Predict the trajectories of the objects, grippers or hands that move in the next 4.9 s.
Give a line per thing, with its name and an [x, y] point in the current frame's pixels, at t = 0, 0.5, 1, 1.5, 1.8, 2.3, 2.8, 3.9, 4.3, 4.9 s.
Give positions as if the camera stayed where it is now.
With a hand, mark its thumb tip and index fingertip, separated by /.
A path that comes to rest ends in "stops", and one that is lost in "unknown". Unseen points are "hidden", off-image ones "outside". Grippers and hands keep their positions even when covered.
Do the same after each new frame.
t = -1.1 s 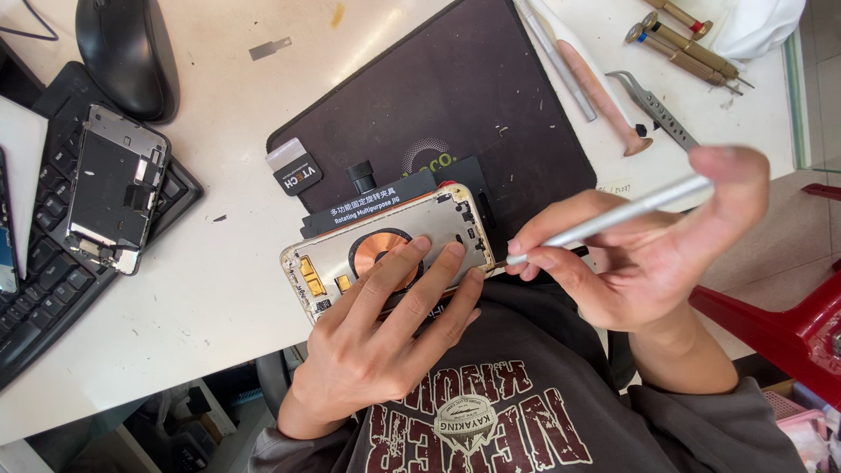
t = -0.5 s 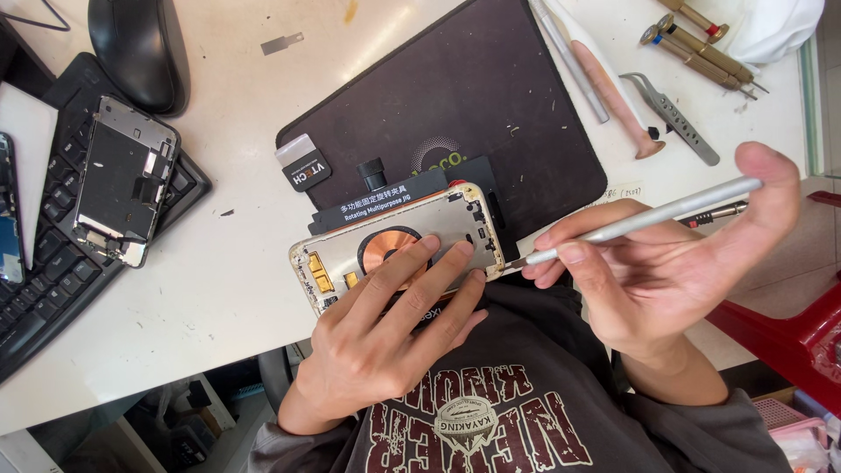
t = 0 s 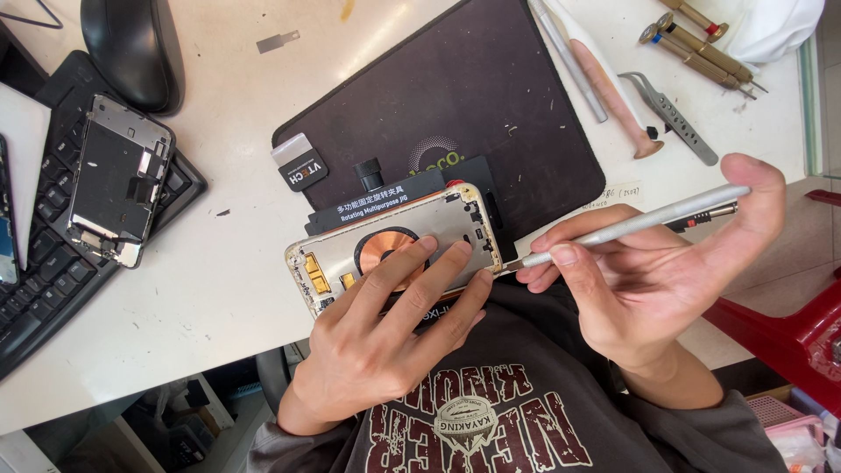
silver craft knife: [626, 229] [610, 214] [614, 212] [642, 229] [642, 243] [587, 270] [615, 292] [573, 299] [548, 303] [563, 304]
left hand: [471, 314]/[485, 278] [471, 314]/[484, 274] [473, 316]/[472, 279] [472, 316]/[480, 273] [429, 340]/[411, 308] [396, 344]/[373, 325] [395, 349]/[368, 317] [387, 344]/[296, 260] [388, 346]/[306, 259] [388, 348]/[299, 262]
right hand: [568, 238]/[712, 162] [558, 230]/[681, 144] [556, 231]/[689, 139] [575, 237]/[743, 140] [584, 252]/[756, 176] [535, 268]/[663, 201] [541, 297]/[575, 251] [509, 312]/[511, 255] [501, 321]/[569, 264] [516, 333]/[523, 300]

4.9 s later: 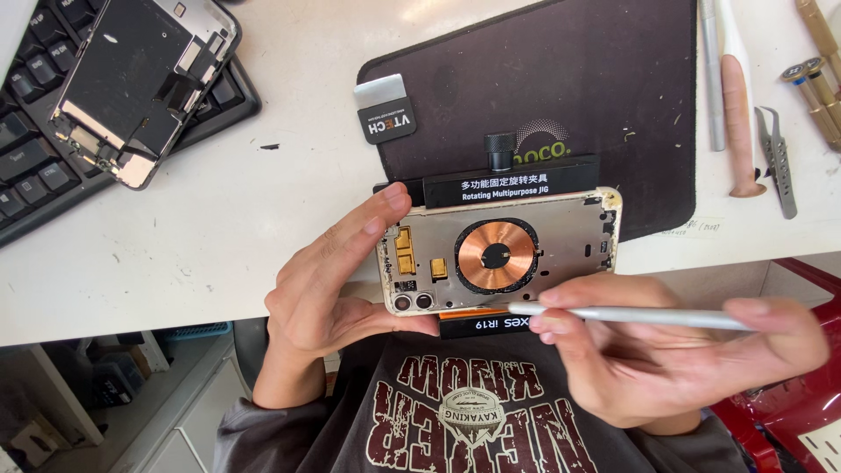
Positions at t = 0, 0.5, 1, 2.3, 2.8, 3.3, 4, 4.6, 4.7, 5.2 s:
silver craft knife: [623, 314] [630, 323] [628, 315] [638, 314] [589, 316] [590, 317] [601, 309] [579, 309] [573, 307] [576, 329]
left hand: [441, 326]/[385, 211] [443, 325]/[387, 208] [444, 325]/[389, 206] [434, 322]/[374, 216] [431, 328]/[373, 223] [434, 328]/[377, 222] [433, 326]/[373, 223] [436, 325]/[376, 224] [435, 325]/[378, 220] [435, 332]/[394, 221]
right hand: [562, 332]/[577, 301] [566, 317]/[595, 296] [579, 302]/[602, 291] [565, 326]/[584, 292] [545, 356]/[531, 319] [524, 313]/[543, 285] [547, 308]/[568, 289] [539, 321]/[553, 288] [532, 318]/[552, 295] [523, 343]/[535, 301]

